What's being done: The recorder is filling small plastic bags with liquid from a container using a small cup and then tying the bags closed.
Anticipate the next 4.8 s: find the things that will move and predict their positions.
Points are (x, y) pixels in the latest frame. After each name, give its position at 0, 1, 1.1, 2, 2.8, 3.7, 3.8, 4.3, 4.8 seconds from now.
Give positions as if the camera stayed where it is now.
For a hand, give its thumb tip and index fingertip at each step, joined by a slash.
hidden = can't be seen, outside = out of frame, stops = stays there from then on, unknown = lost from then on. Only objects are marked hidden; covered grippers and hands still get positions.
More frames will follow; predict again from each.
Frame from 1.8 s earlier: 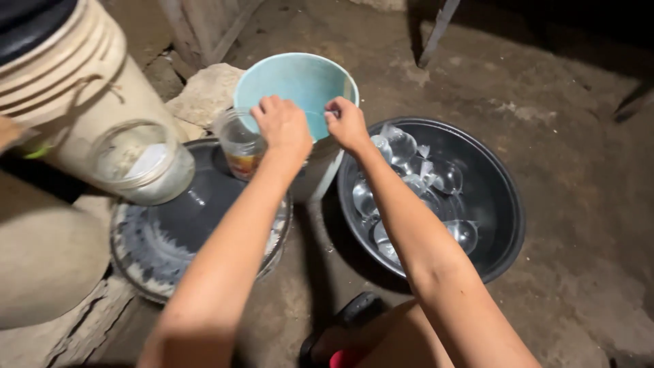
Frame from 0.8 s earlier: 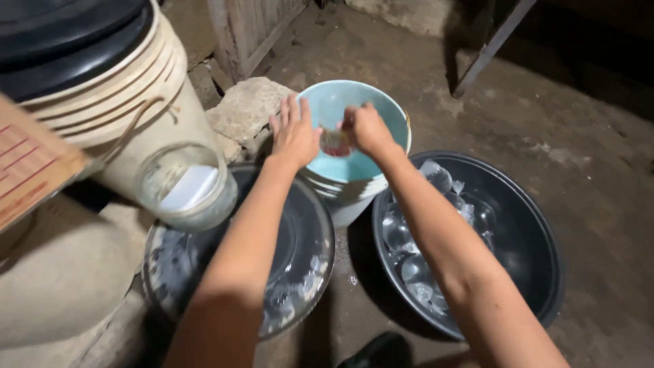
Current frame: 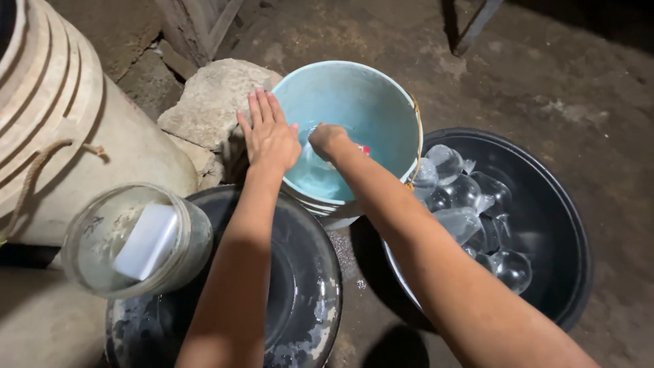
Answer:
clear plastic cup with red and yellow label: (332, 158) (318, 163) (319, 166) (305, 130) (266, 229) (262, 237) stops
light blue bucket: (345, 141) (341, 134) (342, 135) (344, 149) (355, 152) stops
left hand: (296, 126)/(267, 93) (297, 123)/(270, 92) (296, 123)/(271, 93) (281, 90)/(274, 104) (247, 159)/(229, 156) (149, 191)/(120, 176) (142, 201)/(112, 184) (129, 200)/(105, 178) (107, 152)/(106, 161)
right hand: (326, 150)/(321, 145) (311, 171)/(311, 166) (310, 171)/(310, 166) (328, 110)/(315, 108) (299, 189)/(289, 188) (227, 169)/(226, 156) (198, 180)/(186, 174) (183, 171)/(178, 170) (142, 171)/(144, 142)

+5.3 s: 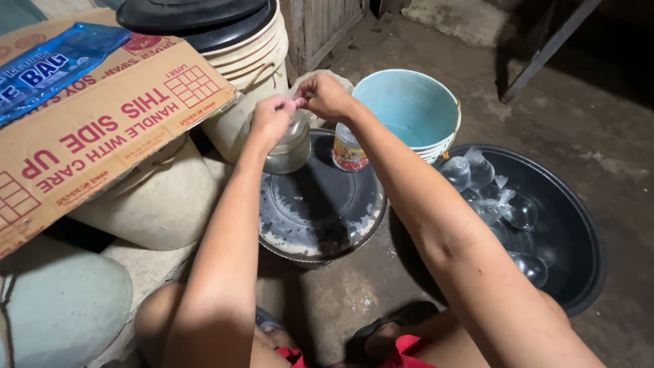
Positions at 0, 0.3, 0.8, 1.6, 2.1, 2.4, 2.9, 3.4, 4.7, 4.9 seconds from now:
clear plastic cup with red and yellow label: (349, 148) (349, 148) (349, 148) (349, 148) (352, 141) (355, 141) (378, 130) (380, 126) stops
small clear plastic bag: (295, 114) (296, 106) (327, 85) (338, 106) (320, 144) (329, 133) (340, 138) (351, 130) (339, 159) (340, 159)
left hand: (293, 103)/(292, 107) (295, 132)/(288, 131) (341, 86)/(316, 81) (330, 97)/(320, 84) (321, 122)/(312, 122) (323, 131)/(319, 127) (326, 138)/(327, 134) (344, 129)/(343, 124) (351, 133)/(351, 125) (352, 133)/(353, 125)
right hand: (293, 105)/(293, 99) (301, 86)/(303, 85) (323, 66)/(345, 77) (345, 94)/(353, 100) (347, 156)/(368, 118) (335, 155)/(373, 119) (362, 143)/(397, 105) (375, 151)/(402, 101) (383, 154)/(395, 99) (385, 153)/(394, 99)

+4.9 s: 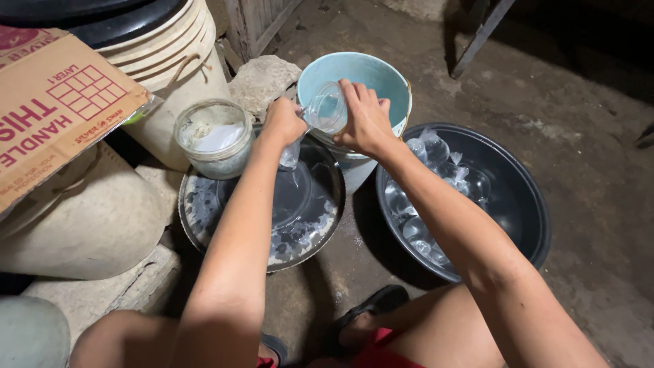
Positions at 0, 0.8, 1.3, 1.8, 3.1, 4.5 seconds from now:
clear plastic cup with red and yellow label: (330, 108) (328, 107) (328, 106) (324, 101) (329, 95) (376, 55)
small clear plastic bag: (291, 150) (293, 152) (296, 151) (296, 149) (305, 137) (324, 102)
left hand: (301, 121)/(301, 113) (303, 123)/(301, 112) (305, 122)/(302, 111) (302, 121)/(300, 107) (309, 114)/(306, 100) (334, 83)/(332, 70)
right hand: (337, 142)/(340, 82) (339, 138)/(338, 80) (339, 130)/(336, 77) (342, 124)/(332, 71) (354, 110)/(333, 58) (377, 84)/(354, 22)

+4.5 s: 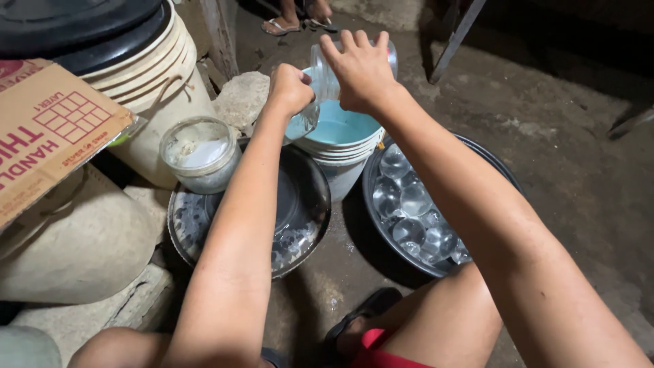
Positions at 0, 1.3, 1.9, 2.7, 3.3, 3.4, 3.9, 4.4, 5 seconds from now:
clear plastic cup with red and yellow label: (342, 70) (289, 141) (283, 152) stops
small clear plastic bag: (302, 116) (255, 137) (254, 141) (259, 154) (260, 161) (259, 164) (258, 170) (236, 141) (261, 175)
left hand: (311, 95)/(308, 83) (245, 92)/(244, 89) (239, 92)/(235, 84) (260, 111)/(259, 101) (262, 110)/(262, 109) (257, 112)/(259, 108) (245, 144)/(253, 112) (252, 127)/(252, 111) (288, 157)/(261, 146)
right hand: (352, 94)/(323, 36) (283, 153)/(315, 108) (261, 102)/(263, 93) (247, 94)/(250, 90) (256, 154)/(237, 135) (256, 152)/(239, 141) (252, 116)/(259, 126) (227, 98)/(230, 103) (221, 113)/(223, 116)

